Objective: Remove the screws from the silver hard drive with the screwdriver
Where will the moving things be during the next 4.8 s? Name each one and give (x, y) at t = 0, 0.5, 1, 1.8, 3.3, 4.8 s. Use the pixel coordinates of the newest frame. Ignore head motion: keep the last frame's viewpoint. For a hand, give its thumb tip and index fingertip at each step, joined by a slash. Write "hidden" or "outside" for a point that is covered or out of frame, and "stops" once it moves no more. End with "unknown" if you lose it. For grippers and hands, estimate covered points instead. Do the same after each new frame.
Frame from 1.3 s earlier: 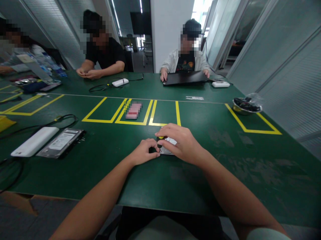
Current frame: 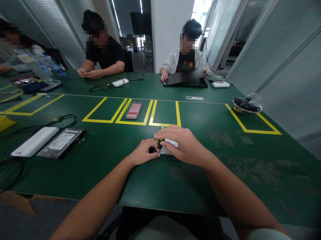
black and yellow screwdriver: (160, 143) (163, 140) (181, 129) (195, 134) (197, 134) (203, 138)
left hand: (159, 154)/(160, 151) (160, 155)/(158, 151) (159, 156)/(158, 151) (159, 157)/(157, 150) (159, 157)/(157, 150) (116, 141)/(105, 140)
right hand: (165, 143)/(155, 140) (169, 138)/(160, 135) (183, 125)/(178, 119) (194, 137)/(195, 136) (199, 145)/(191, 143) (188, 150)/(185, 147)

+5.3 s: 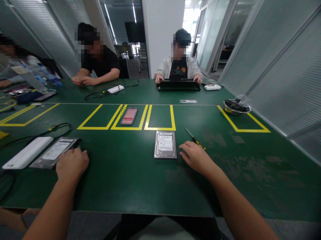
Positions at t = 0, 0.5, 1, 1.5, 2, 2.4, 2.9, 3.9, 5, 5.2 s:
left hand: (87, 152)/(80, 153) (88, 151)/(79, 152) (90, 148)/(82, 151) (89, 148)/(81, 149) (87, 149)/(82, 151) (86, 148)/(82, 150) (93, 146)/(91, 145) (171, 153)/(171, 154) (178, 176)/(181, 177) (177, 175)/(181, 175)
right hand: (182, 152)/(180, 150) (182, 152)/(180, 150) (182, 152)/(180, 150) (182, 153)/(179, 150) (182, 153)/(179, 150) (182, 152)/(180, 149) (183, 152)/(180, 149) (181, 154)/(178, 146) (174, 162)/(172, 139) (174, 161)/(172, 139)

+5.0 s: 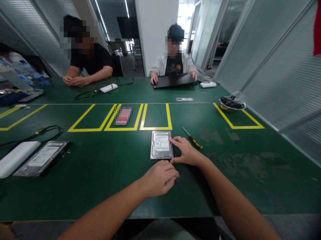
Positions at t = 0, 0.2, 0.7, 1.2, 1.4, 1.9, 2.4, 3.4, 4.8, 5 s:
left hand: (175, 177)/(178, 178) (174, 176)/(178, 176) (173, 169)/(176, 169) (172, 165)/(174, 166) (171, 166)/(174, 166) (169, 161)/(173, 162) (170, 161)/(172, 161) (170, 159)/(171, 159) stops
right hand: (171, 162)/(168, 139) (171, 162)/(168, 139) (172, 160)/(168, 140) (171, 160)/(167, 141) (170, 160)/(166, 141) (169, 163)/(167, 141) (170, 163)/(167, 141) (175, 164)/(170, 140) (175, 164)/(171, 141) (178, 160)/(174, 139)

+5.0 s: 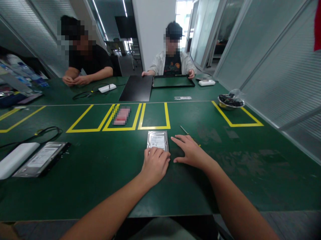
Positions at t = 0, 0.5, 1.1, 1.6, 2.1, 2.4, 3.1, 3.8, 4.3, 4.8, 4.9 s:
black and yellow screwdriver: (189, 135) (189, 137) (193, 131) (192, 134) (183, 141) (180, 142) (179, 143) (173, 145) (166, 146) (161, 147) (161, 146)
right hand: (176, 159)/(172, 138) (193, 142)/(193, 140) (197, 133)/(197, 129) (203, 127)/(200, 123) (191, 134)/(190, 130) (188, 136)/(186, 132) (186, 138)/(184, 133) (179, 144)/(175, 135) (175, 149)/(170, 141) (169, 147)/(166, 148) (171, 145)/(167, 147)

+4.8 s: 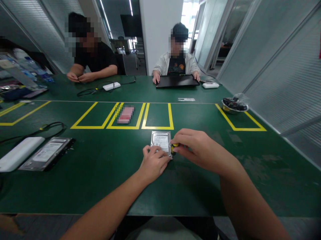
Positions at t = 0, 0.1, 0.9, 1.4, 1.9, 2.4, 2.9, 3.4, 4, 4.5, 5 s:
right hand: (176, 148)/(173, 149) (178, 147)/(173, 148) (183, 145)/(177, 147) (181, 143)/(178, 147) (182, 144)/(181, 147) (180, 145)/(179, 149) (180, 146)/(182, 150) (181, 145)/(176, 149) (182, 144)/(173, 147) (183, 142)/(175, 144) (182, 143)/(176, 147)

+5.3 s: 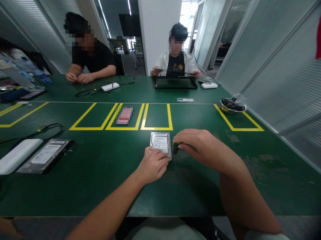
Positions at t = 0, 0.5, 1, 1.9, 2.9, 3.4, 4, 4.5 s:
left hand: (167, 163)/(171, 161) (167, 164)/(171, 161) (169, 160)/(168, 159) (171, 160)/(171, 157) (171, 160)/(170, 158) (170, 160)/(170, 158) (169, 160)/(171, 154) (169, 160)/(171, 155)

